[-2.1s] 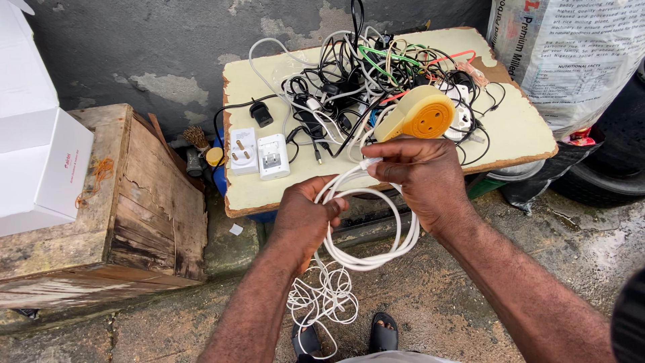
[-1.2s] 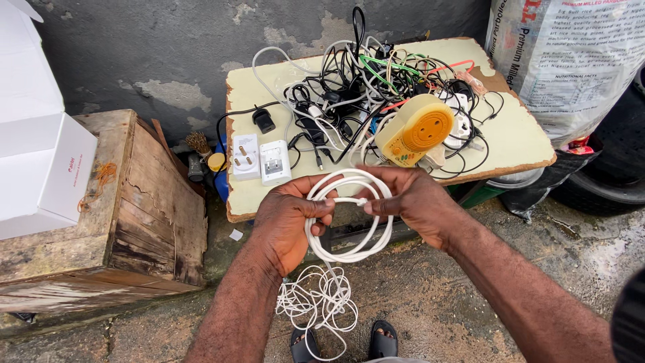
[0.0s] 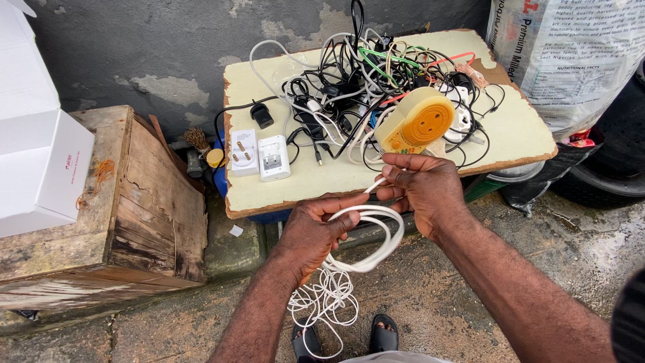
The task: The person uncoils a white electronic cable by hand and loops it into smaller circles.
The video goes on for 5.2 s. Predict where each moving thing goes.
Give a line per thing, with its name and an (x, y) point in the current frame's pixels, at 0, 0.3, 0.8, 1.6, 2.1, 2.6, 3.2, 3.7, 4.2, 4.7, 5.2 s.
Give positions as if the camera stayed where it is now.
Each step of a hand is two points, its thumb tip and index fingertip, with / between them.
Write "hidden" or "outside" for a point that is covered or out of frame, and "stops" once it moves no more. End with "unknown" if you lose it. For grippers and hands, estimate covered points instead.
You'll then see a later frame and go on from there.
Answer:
white electronic cable: (363, 234) (350, 217) (336, 222) (362, 235) (366, 238) (379, 219) (376, 230) (371, 232) (369, 218) (355, 180) (344, 190)
left hand: (360, 218)/(366, 199) (358, 222)/(358, 201) (313, 192)/(316, 181) (336, 201)/(340, 201) (351, 208)/(357, 203) (357, 211)/(362, 201) (362, 202)/(369, 192) (356, 210)/(356, 201) (362, 211)/(352, 186) (335, 206)/(335, 196) (315, 185)/(319, 177)
right hand: (389, 170)/(383, 161) (391, 166)/(386, 159) (363, 210)/(351, 191) (369, 204)/(361, 178) (378, 189)/(362, 180) (418, 168)/(413, 145) (403, 187)/(383, 169) (378, 210)/(359, 190) (370, 203)/(358, 185) (379, 167)/(378, 146) (374, 199)/(370, 169)

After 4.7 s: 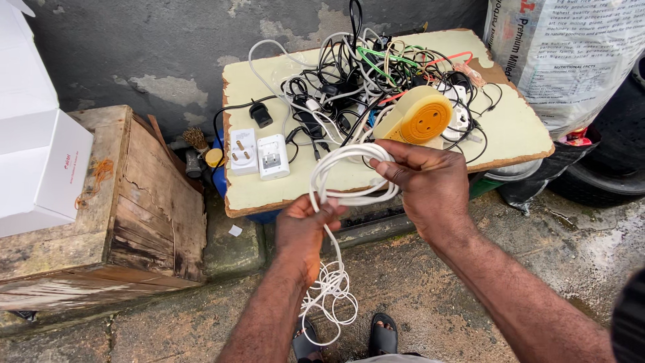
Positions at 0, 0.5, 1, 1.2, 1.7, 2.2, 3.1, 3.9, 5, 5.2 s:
white electronic cable: (353, 179) (342, 189) (356, 206) (351, 186) (335, 161) (354, 192) (367, 221) (365, 215) (358, 213) (363, 215)
left hand: (333, 205)/(333, 196) (314, 184)/(317, 177) (339, 205)/(336, 189) (327, 196)/(325, 188) (312, 176)/(318, 169) (339, 173)/(332, 188) (358, 199)/(351, 197) (354, 187)/(356, 176) (350, 179)/(361, 170) (370, 187)/(370, 179)
right hand: (376, 166)/(375, 145) (371, 198)/(368, 168) (376, 190)/(366, 173) (383, 164)/(377, 151) (374, 178)/(368, 164) (381, 178)/(378, 136) (358, 196)/(346, 168) (361, 175)/(347, 167) (379, 172)/(368, 152) (356, 202)/(351, 166)

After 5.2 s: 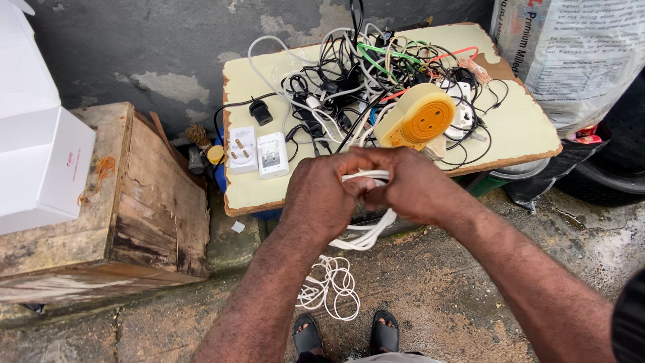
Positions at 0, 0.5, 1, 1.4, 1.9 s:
white electronic cable: (363, 213) (369, 175) (377, 164) (407, 199) (403, 189)
left hand: (369, 185)/(370, 177) (354, 194)/(347, 183) (356, 145)/(356, 139) (406, 176)/(402, 166) (339, 199)/(363, 180)
right hand: (355, 200)/(351, 163) (373, 142)/(365, 122) (400, 149)/(391, 132) (412, 161)/(393, 163) (437, 141)/(407, 133)

